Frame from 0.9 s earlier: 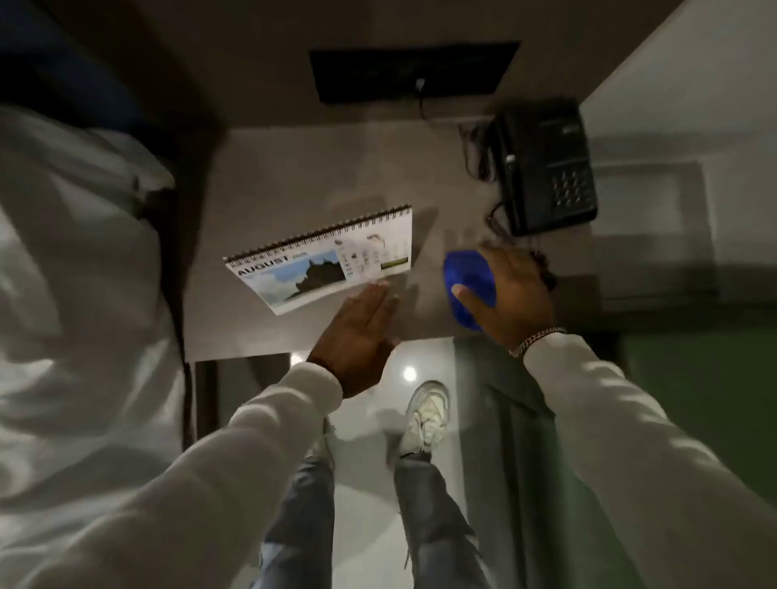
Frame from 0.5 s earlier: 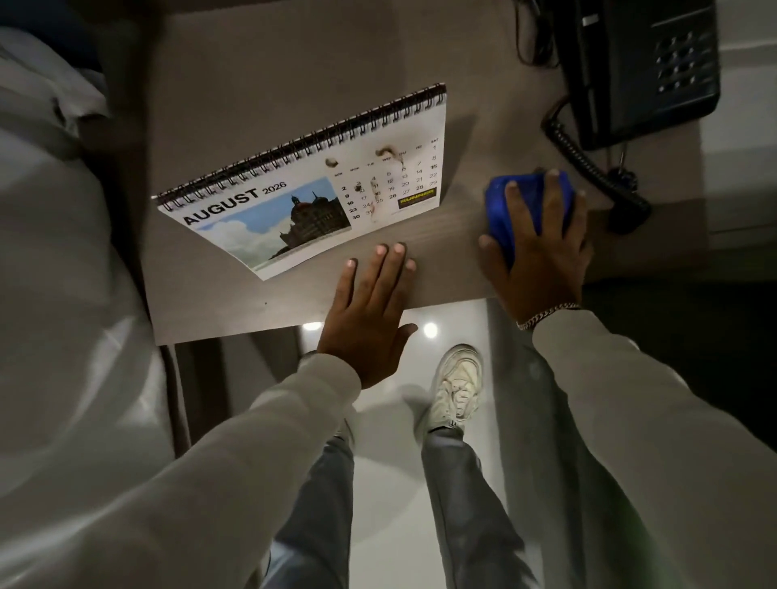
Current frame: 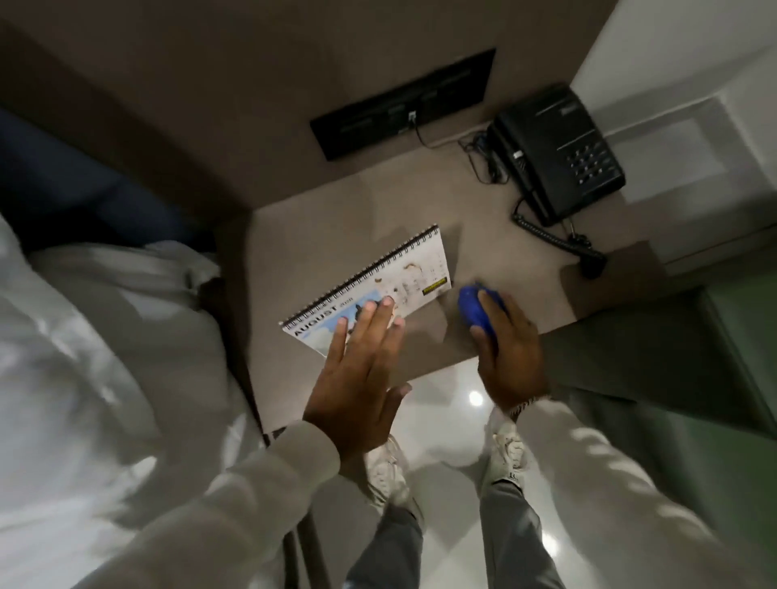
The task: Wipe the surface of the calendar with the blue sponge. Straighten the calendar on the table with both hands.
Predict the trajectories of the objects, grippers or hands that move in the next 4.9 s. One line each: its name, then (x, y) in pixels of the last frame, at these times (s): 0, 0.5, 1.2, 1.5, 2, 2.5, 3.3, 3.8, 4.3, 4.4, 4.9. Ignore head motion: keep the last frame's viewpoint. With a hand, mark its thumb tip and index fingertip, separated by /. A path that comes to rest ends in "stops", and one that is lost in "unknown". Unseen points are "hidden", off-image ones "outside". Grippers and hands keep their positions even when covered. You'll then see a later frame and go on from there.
spiral-bound desk calendar: (374, 295) (386, 298) (389, 296) (389, 296) (388, 295) (389, 295) (387, 283) (390, 285) (378, 292) (377, 296) (360, 304)
blue sponge: (482, 313) (408, 319) (404, 303) (400, 294) (423, 283) (424, 284) (397, 301) (377, 327) (516, 270) (511, 276) (512, 287)
left hand: (408, 385)/(397, 319) (374, 328)/(378, 252) (379, 334)/(377, 252) (377, 335)/(384, 257) (378, 333)/(386, 259) (379, 327)/(394, 261) (376, 329)/(384, 260) (376, 329)/(381, 259) (379, 325)/(357, 266) (368, 332)/(330, 280) (258, 327)/(292, 320)
right hand: (476, 326)/(482, 297) (390, 325)/(416, 299) (378, 300)/(412, 281) (372, 294)/(405, 276) (400, 284)/(430, 264) (406, 286)/(436, 264) (385, 303)/(417, 283) (364, 326)/(387, 303) (507, 288)/(508, 267) (498, 292)/(502, 281) (435, 234)/(435, 225)

